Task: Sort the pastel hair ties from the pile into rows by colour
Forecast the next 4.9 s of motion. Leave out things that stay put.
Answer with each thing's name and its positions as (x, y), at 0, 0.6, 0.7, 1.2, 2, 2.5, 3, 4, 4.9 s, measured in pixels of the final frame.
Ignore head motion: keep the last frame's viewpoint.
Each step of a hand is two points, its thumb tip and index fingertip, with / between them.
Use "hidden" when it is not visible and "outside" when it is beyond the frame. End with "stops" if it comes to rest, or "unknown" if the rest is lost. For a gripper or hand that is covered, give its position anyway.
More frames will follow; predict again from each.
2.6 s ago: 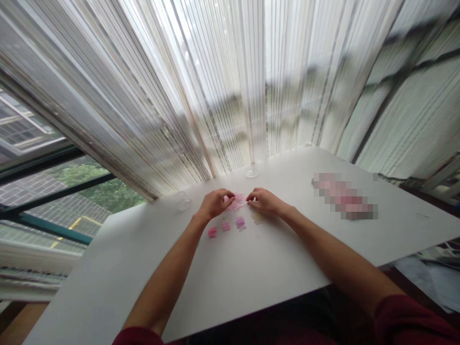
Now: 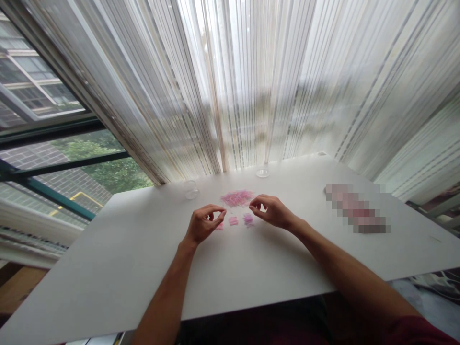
pale lilac hair tie: (226, 211) (219, 210) (221, 212) (223, 214) (242, 227) (217, 221) (206, 225) (205, 244) (217, 233)
left hand: (225, 213)/(226, 213) (218, 212)/(219, 211) (220, 214)/(221, 213) (222, 216)/(222, 213) (242, 229)/(243, 227) (217, 221)/(216, 219) (205, 227)/(205, 223) (203, 246)/(205, 246) (216, 234)/(217, 235)
right hand: (251, 208)/(251, 211) (266, 191)/(265, 193) stops

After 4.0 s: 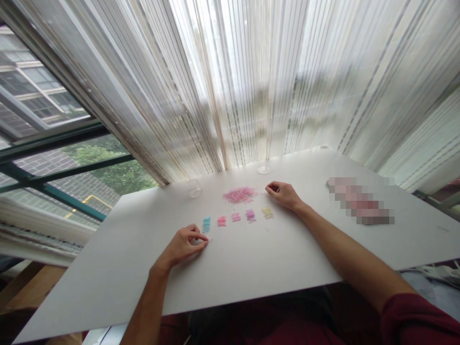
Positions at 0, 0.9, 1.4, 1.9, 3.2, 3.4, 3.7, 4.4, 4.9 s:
pale lilac hair tie: (209, 241) (221, 229) (247, 221) (248, 220) hidden hidden hidden hidden hidden
left hand: (207, 242)/(209, 242) (219, 231)/(221, 231) (244, 222)/(246, 222) (246, 221)/(247, 221) (245, 212)/(244, 213) (229, 199)/(233, 195) (225, 195)/(229, 190) (230, 186)/(233, 184) (240, 189)/(242, 189)

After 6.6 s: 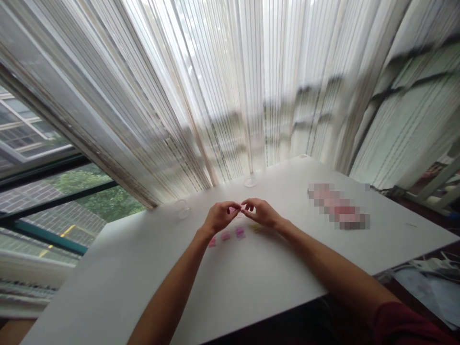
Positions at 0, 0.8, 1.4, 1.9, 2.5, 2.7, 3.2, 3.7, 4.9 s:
light pink hair tie: (241, 208) (233, 226) (232, 227) (232, 227) (233, 228) (232, 227) (224, 223) (210, 224) (226, 237)
left hand: (239, 210)/(241, 209) (231, 230)/(232, 226) (229, 229)/(230, 229) (231, 230)/(232, 230) (230, 230)/(230, 231) (230, 229)/(230, 230) (222, 226)/(222, 226) (208, 225)/(210, 225) (224, 238)/(224, 237)
right hand: (242, 211)/(241, 207) (237, 228)/(236, 229) (239, 227)/(238, 230) (235, 229)/(235, 229) (239, 229)/(239, 231) (239, 227)/(239, 230) (239, 226)/(238, 228) (243, 219)/(241, 221) (239, 225)/(238, 226)

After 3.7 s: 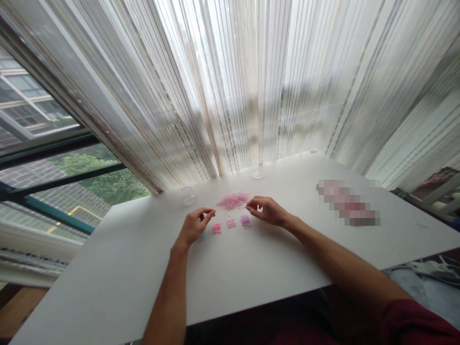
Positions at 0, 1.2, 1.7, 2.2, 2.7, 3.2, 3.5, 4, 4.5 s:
light pink hair tie: (216, 212) (231, 226) (234, 226) (234, 225) (235, 227) (234, 225) hidden hidden hidden
left hand: (214, 213)/(215, 214) (229, 226)/(229, 226) (233, 229)/(234, 222) (233, 226)/(233, 225) (232, 227)/(236, 226) (230, 226)/(233, 223) (226, 211)/(230, 210) (226, 198)/(231, 195) (227, 194)/(230, 194)
right hand: (249, 209)/(247, 211) (246, 215)/(243, 216) (251, 204)/(250, 206) (251, 205)/(249, 208) (250, 206)/(249, 209) (252, 203)/(251, 206) (260, 192)/(258, 194) (254, 200)/(252, 201) (253, 199)/(250, 201)

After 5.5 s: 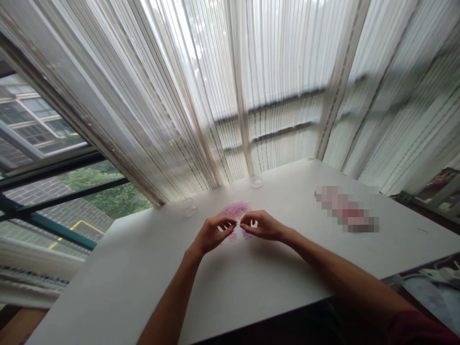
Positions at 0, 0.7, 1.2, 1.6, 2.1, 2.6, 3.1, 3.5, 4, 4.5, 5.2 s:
pale blue hair tie: (238, 224) (237, 232) (222, 235) (201, 248) (201, 253) stops
left hand: (235, 228)/(237, 226) (235, 236)/(235, 235) (221, 238)/(221, 238) (199, 250)/(200, 249) (198, 254)/(200, 253) (199, 256)/(202, 251) (202, 255)/(206, 252) (197, 254)/(200, 252) (200, 255)/(201, 252) (201, 254)/(201, 251) (200, 238)/(201, 239)
right hand: (243, 228)/(242, 230) (240, 233)/(241, 236) (239, 234)/(237, 236) (245, 222)/(242, 223) (247, 222)/(244, 223) (258, 204)/(256, 206) stops

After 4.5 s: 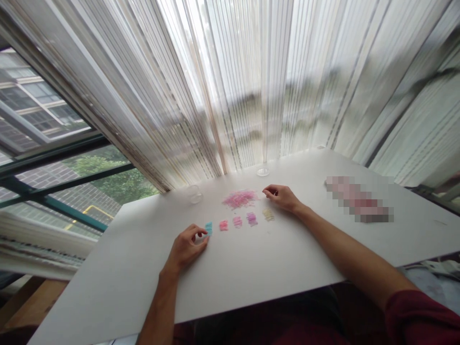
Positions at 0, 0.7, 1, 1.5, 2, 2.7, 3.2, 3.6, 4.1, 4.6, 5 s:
left hand: (207, 238)/(207, 236) (207, 223)/(207, 225) (227, 201)/(227, 197) (235, 198)/(236, 198) (235, 205)/(234, 202) (225, 207)/(224, 206) (222, 205)/(222, 204) (224, 204)/(225, 205) (220, 198)/(221, 199) stops

